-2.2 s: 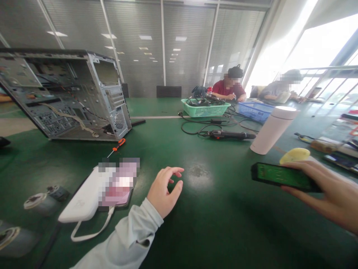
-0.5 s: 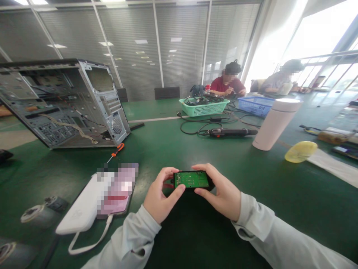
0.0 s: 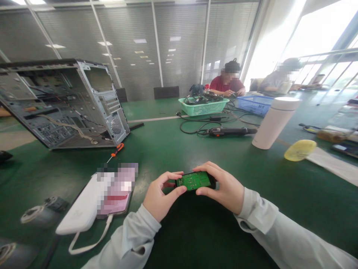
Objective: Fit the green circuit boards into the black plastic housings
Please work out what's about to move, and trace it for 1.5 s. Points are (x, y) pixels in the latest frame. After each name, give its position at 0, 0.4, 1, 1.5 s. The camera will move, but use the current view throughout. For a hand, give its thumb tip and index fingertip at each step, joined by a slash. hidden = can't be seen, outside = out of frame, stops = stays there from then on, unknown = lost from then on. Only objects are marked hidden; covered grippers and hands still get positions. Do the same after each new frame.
black plastic housing: (197, 183) (200, 182) (200, 180) (203, 176)
green circuit board with display: (194, 181) (193, 181) (171, 168) (169, 173)
left hand: (185, 186)/(183, 180) (187, 190)/(184, 174) (166, 170)/(178, 171) (164, 175)/(179, 173)
right hand: (194, 190)/(194, 172) (195, 188)/(195, 173) (197, 189)/(196, 164) (204, 165)/(202, 179)

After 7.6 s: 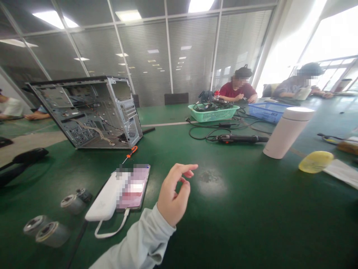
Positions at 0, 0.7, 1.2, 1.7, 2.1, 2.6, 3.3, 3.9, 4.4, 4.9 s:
black plastic housing: hidden hidden (213, 177) (201, 189) (200, 193) (205, 195) (205, 186) (207, 193) (207, 198) (213, 203)
green circuit board with display: hidden hidden (212, 173) (199, 187) (198, 184) (200, 184) (203, 184) (198, 182) (190, 182) (178, 174)
left hand: (188, 182)/(199, 168) (178, 180)/(182, 173) (177, 180)/(180, 173) (177, 178)/(181, 173) (179, 176)/(185, 176) (182, 171)/(188, 186) (194, 189)/(189, 180) (188, 175)/(184, 178) (188, 176)/(189, 181) (176, 173)/(188, 177)

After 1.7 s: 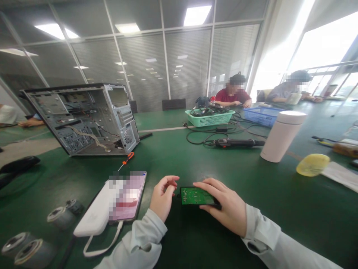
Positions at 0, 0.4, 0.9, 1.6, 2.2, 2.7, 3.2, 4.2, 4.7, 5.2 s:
black plastic housing: (199, 197) (198, 201) (203, 203) (203, 193) (206, 202) (206, 206) (212, 212) hidden hidden hidden
green circuit board with display: (197, 195) (197, 192) (199, 192) (201, 191) (196, 190) (188, 190) (176, 181) (177, 181) stops
left hand: (175, 186)/(179, 180) (176, 183)/(183, 182) (180, 178)/(186, 194) (192, 197)/(187, 187) (185, 182)/(182, 185) (185, 183)/(187, 188) (174, 180)/(186, 184) (172, 178)/(188, 185) (172, 182)/(188, 185) (182, 183)/(177, 181)
right hand: (204, 203)/(193, 185) (199, 198)/(194, 189) (203, 189)/(197, 206) (208, 200)/(202, 184) (205, 193)/(203, 181) (204, 197)/(201, 182) (207, 191)/(206, 222) unknown

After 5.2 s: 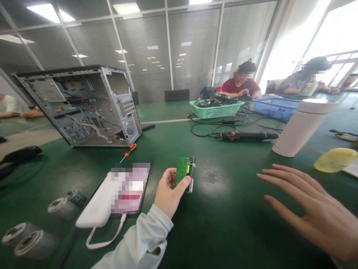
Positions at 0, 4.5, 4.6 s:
left hand: (188, 176)/(183, 175) (188, 187)/(192, 172) (188, 186)/(192, 172)

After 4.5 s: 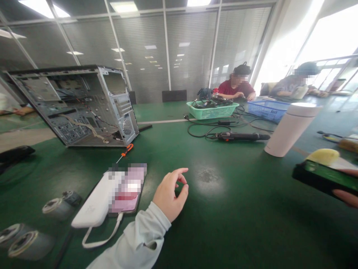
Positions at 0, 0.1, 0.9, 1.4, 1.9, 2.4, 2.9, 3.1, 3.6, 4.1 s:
black plastic housing: hidden (295, 185) (203, 194) (205, 192) (209, 183) (209, 186) (210, 187) (213, 189) (217, 186) (213, 183)
green circuit board with display: hidden (295, 180) hidden hidden (206, 182) (207, 184) (206, 185) (205, 187) (200, 185) (178, 175)
left hand: (184, 186)/(188, 172) (184, 185)/(188, 172) (174, 172)/(187, 185) (175, 171)/(186, 179) (192, 187)/(191, 177) (191, 188)/(191, 183) (189, 188)/(191, 179) (187, 189)/(195, 176) (195, 191)/(192, 179) (171, 171)/(190, 181)

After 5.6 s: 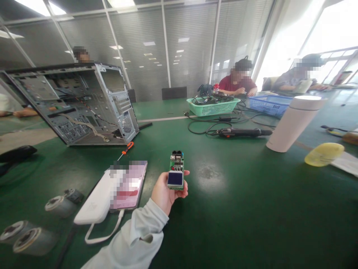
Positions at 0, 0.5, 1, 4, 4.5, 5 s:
green circuit board with display: (176, 170) (176, 165) (193, 181) hidden hidden hidden
left hand: (173, 171)/(189, 173) (173, 167)/(185, 166) (197, 187)/(194, 178) (182, 184)/(195, 176) stops

